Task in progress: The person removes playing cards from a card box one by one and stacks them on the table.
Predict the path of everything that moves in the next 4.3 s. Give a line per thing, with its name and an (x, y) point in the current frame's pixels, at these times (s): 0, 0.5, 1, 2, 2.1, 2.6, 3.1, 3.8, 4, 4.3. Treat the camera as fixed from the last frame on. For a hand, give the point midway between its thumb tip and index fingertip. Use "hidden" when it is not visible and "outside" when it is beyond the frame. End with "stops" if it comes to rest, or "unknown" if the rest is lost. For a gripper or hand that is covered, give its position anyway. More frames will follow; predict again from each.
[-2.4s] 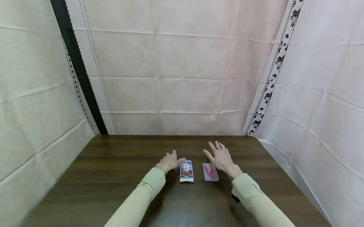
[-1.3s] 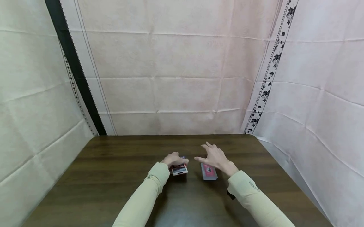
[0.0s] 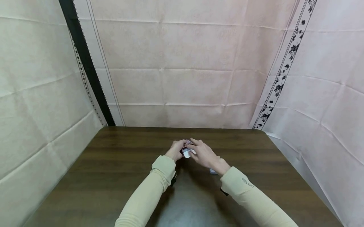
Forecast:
pink-backed playing card: hidden (189, 150) (200, 148) (213, 162) (213, 162) (214, 157) stops
pink-backed playing card: hidden hidden hidden hidden hidden hidden hidden (193, 144) (195, 144) (210, 146)
right hand: (186, 150) (187, 154) (201, 153) (212, 162) (212, 163) (192, 150) (188, 150) (193, 153) (197, 153) (210, 153)

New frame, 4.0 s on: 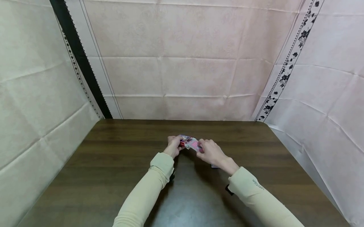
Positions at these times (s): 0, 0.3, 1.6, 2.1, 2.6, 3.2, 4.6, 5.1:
pink-backed playing card: (195, 145) (212, 146) hidden (219, 156) (219, 156) hidden hidden hidden
pink-backed playing card: hidden hidden hidden (194, 144) (203, 144) (217, 150) (219, 156) (219, 156)
right hand: (197, 149) (211, 149) (192, 145) (191, 147) (201, 147) (215, 152) (195, 144) (192, 143)

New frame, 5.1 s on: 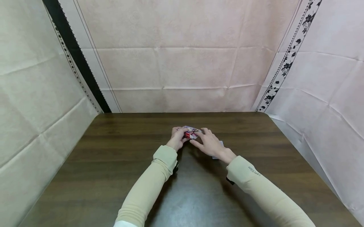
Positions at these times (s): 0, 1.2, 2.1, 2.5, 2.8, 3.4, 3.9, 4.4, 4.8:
pink-backed playing card: hidden (217, 144) (214, 148) (217, 156) (217, 156) (217, 156) (217, 156) hidden hidden
pink-backed playing card: hidden hidden hidden hidden hidden (202, 138) (216, 141) (217, 147) (215, 148)
right hand: (192, 137) (216, 145) (213, 147) (204, 138) (194, 138) (199, 140) (214, 141) (215, 145) (214, 145)

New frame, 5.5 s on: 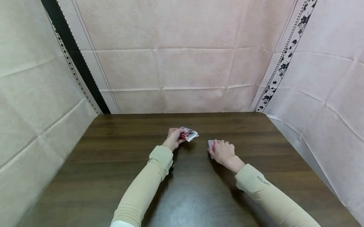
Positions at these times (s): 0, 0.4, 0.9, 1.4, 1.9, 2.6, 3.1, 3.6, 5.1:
pink-backed playing card: hidden hidden hidden (200, 138) (213, 144) (212, 147) (216, 150) (216, 150) hidden
right hand: (211, 145) (194, 139) (187, 140) (202, 140) (213, 145) (212, 146) (200, 136) (187, 139) (211, 145)

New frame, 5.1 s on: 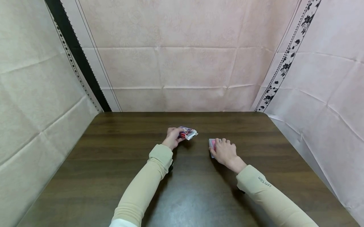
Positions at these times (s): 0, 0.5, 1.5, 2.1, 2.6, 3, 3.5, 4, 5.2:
pink-backed playing card: hidden hidden (197, 137) (215, 142) (213, 145) (213, 145) (216, 144) (219, 144) hidden
right hand: (212, 144) (208, 140) (199, 141) (215, 142) (213, 146) (212, 148) (195, 137) (189, 137) (214, 145)

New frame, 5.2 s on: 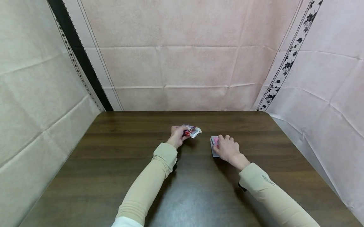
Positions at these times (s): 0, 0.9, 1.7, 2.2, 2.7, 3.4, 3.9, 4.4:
pink-backed playing card: hidden hidden hidden (197, 137) (216, 139) (215, 145) (217, 144) (220, 143)
right hand: (216, 144) (214, 144) (193, 138) (198, 141) (216, 140) (214, 144) (203, 139) (191, 140)

